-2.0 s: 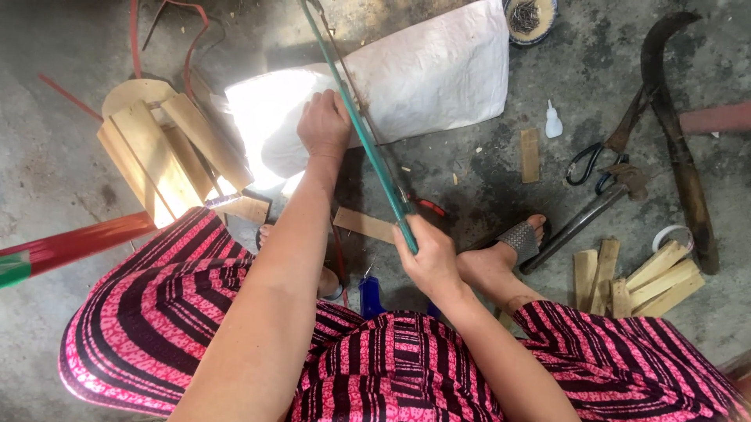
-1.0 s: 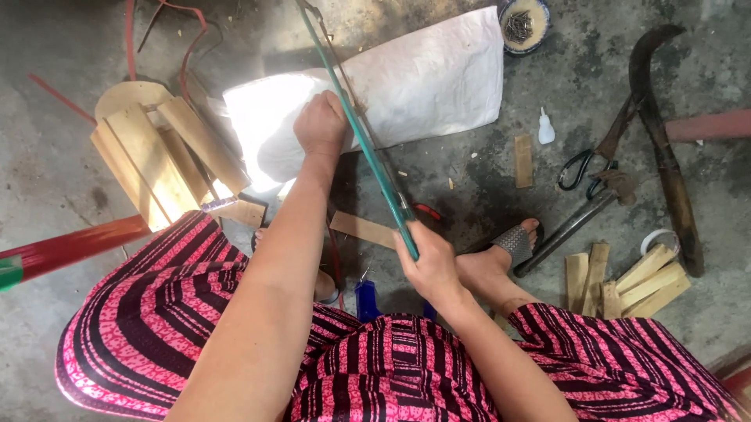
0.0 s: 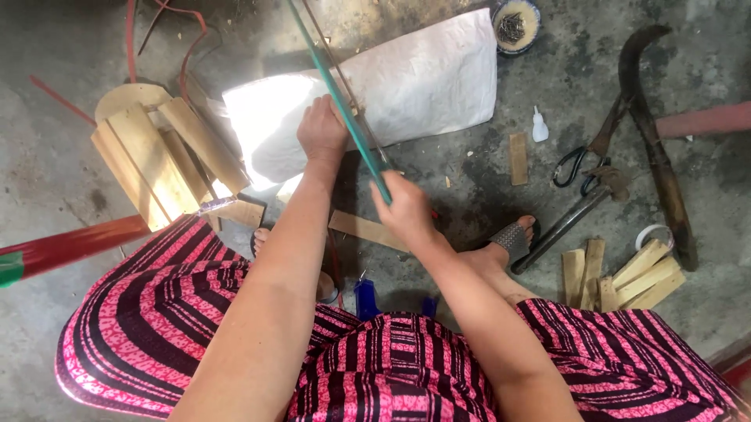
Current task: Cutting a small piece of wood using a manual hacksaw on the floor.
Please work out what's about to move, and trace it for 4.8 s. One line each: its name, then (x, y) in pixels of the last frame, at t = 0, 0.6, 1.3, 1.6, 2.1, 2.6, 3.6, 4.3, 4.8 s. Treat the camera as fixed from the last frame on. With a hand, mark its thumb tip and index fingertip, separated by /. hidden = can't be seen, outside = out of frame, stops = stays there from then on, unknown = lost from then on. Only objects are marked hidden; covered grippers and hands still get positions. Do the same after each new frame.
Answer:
green hacksaw: (336, 84) (333, 79) (343, 91) (347, 102) (356, 118) (338, 99) (359, 94) (336, 84) (335, 71)
left hand: (333, 102)/(333, 114) (332, 101)/(333, 112) (330, 98)/(332, 111) (332, 100)/(333, 111) (333, 99)/(332, 111) (321, 88)/(324, 106) (336, 119)/(338, 114) stops
right hand: (371, 185)/(380, 190) (368, 178)/(376, 186) (376, 199)/(386, 206) (386, 208)/(392, 209) (395, 232)/(402, 225) (381, 200)/(386, 202) (401, 201)/(400, 207) (371, 189)/(384, 199) (364, 179)/(377, 184)

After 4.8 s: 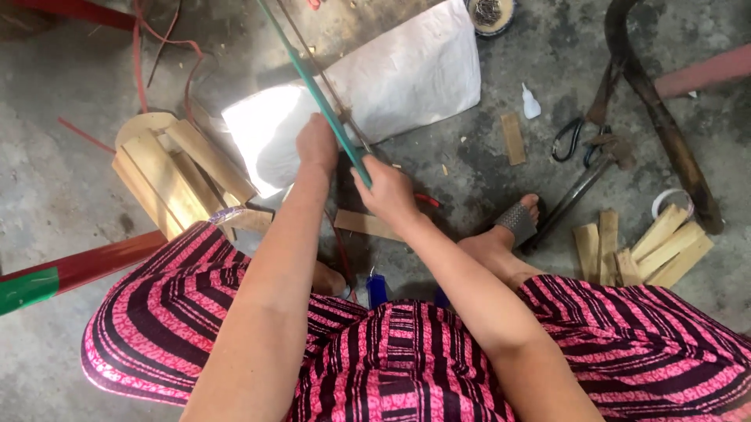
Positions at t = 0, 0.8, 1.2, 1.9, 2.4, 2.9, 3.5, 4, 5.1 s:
green hacksaw: (312, 77) (343, 128) (318, 88) (337, 120) (324, 102) (311, 93) (305, 87) (302, 93) (315, 101)
right hand: (353, 176)/(366, 179) (385, 225)/(396, 226) (363, 189)/(375, 193) (380, 222)/(393, 225) (371, 199)/(385, 206) (360, 190)/(375, 196) (354, 185)/(370, 189) (354, 182)/(368, 185) (361, 193)/(377, 202)

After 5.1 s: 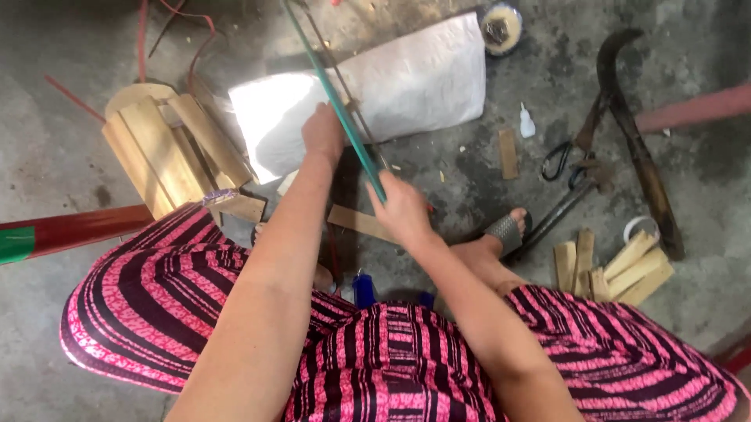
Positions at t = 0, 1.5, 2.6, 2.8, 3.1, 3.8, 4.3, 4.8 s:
green hacksaw: (333, 89) (382, 87) (359, 75) (357, 78) (357, 85) (363, 83) (339, 59) (325, 31)
small flat wood piece: (350, 108) (341, 99) (349, 84) (341, 79) (341, 83) (346, 82) stops
left hand: (333, 117)/(334, 113) (333, 88)/(334, 78) (335, 75)/(330, 78) (325, 64)/(323, 72) (325, 66)/(326, 76) (333, 72)/(329, 79) stops
right hand: (368, 186)/(382, 197) (411, 183)/(409, 195) (394, 171)/(391, 176) (394, 176)/(392, 182) (394, 185)/(392, 188) (401, 180)/(398, 195) (377, 154)/(384, 167) (365, 122)/(369, 138)

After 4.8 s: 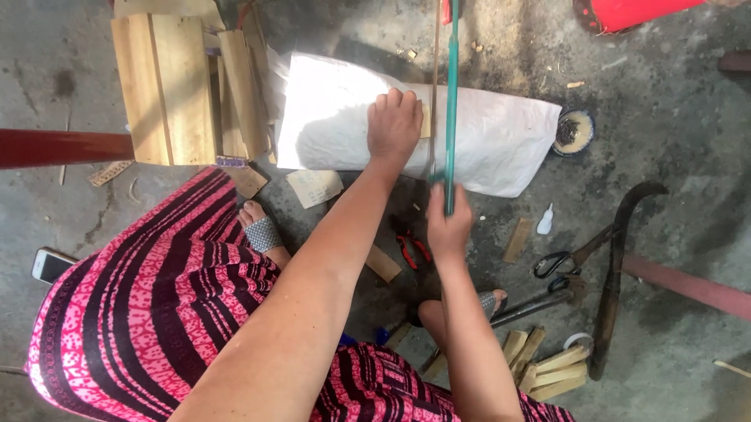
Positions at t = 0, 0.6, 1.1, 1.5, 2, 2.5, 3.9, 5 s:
green hacksaw: (448, 80) (452, 103) (446, 83) (441, 150) (444, 167) (443, 152) (441, 92) (445, 115)
right hand: (439, 186)/(433, 200) (442, 211)/(435, 220) (439, 182)/(438, 195) (436, 268)/(433, 270) (443, 283)/(436, 292) (439, 272)/(436, 285) (435, 197)/(433, 212) (437, 222)/(434, 229)

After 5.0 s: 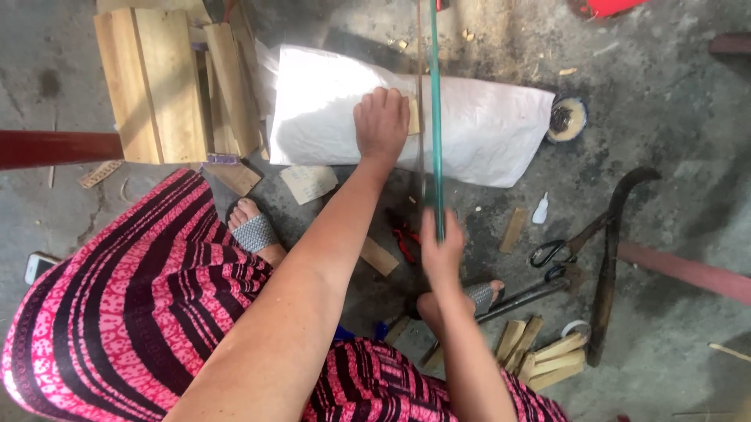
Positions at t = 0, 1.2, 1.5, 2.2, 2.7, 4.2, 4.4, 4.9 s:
green hacksaw: (433, 103) (437, 145) (434, 91) (440, 140) (436, 144) (436, 67) (432, 72) (427, 116)
left hand: (404, 102)/(395, 104) (404, 103)/(395, 108) (402, 101)/(395, 106) (405, 103)/(396, 108) (406, 103)/(397, 108) (399, 92)/(392, 97) (393, 88)/(387, 96) (393, 88)/(387, 97)
right hand: (428, 213)/(426, 220) (434, 261)/(427, 273) (430, 198)/(424, 210) (435, 252)/(426, 265) (431, 260)/(424, 273) (432, 167)/(429, 182) (428, 176)/(422, 190) (424, 229)/(423, 241)

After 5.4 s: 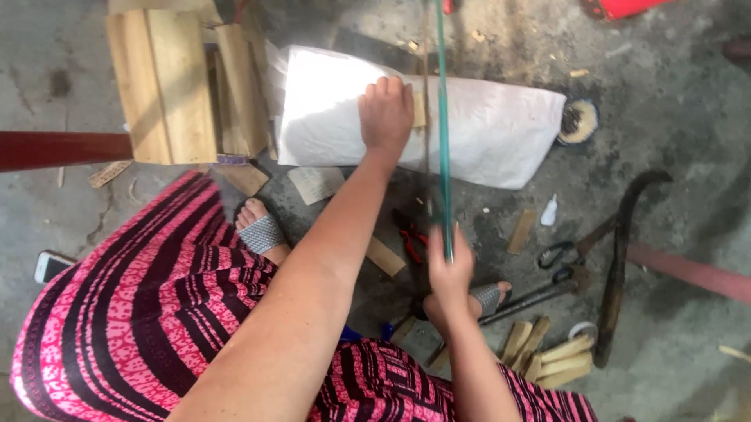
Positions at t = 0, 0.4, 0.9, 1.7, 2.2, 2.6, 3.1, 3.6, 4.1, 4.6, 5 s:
green hacksaw: (440, 117) (444, 143) (437, 144) (436, 97) (431, 151) (438, 151) (441, 96) (428, 99) (439, 99) (426, 112) (423, 149)
right hand: (435, 231)/(433, 245) (439, 261)/(433, 273) (433, 261)/(432, 272) (436, 205)/(434, 222) (424, 262)/(425, 267) (440, 263)/(436, 278) (428, 208)/(427, 222) (416, 206)/(417, 213) (433, 207)/(431, 215) (408, 215)/(412, 226) (413, 263)/(418, 260)

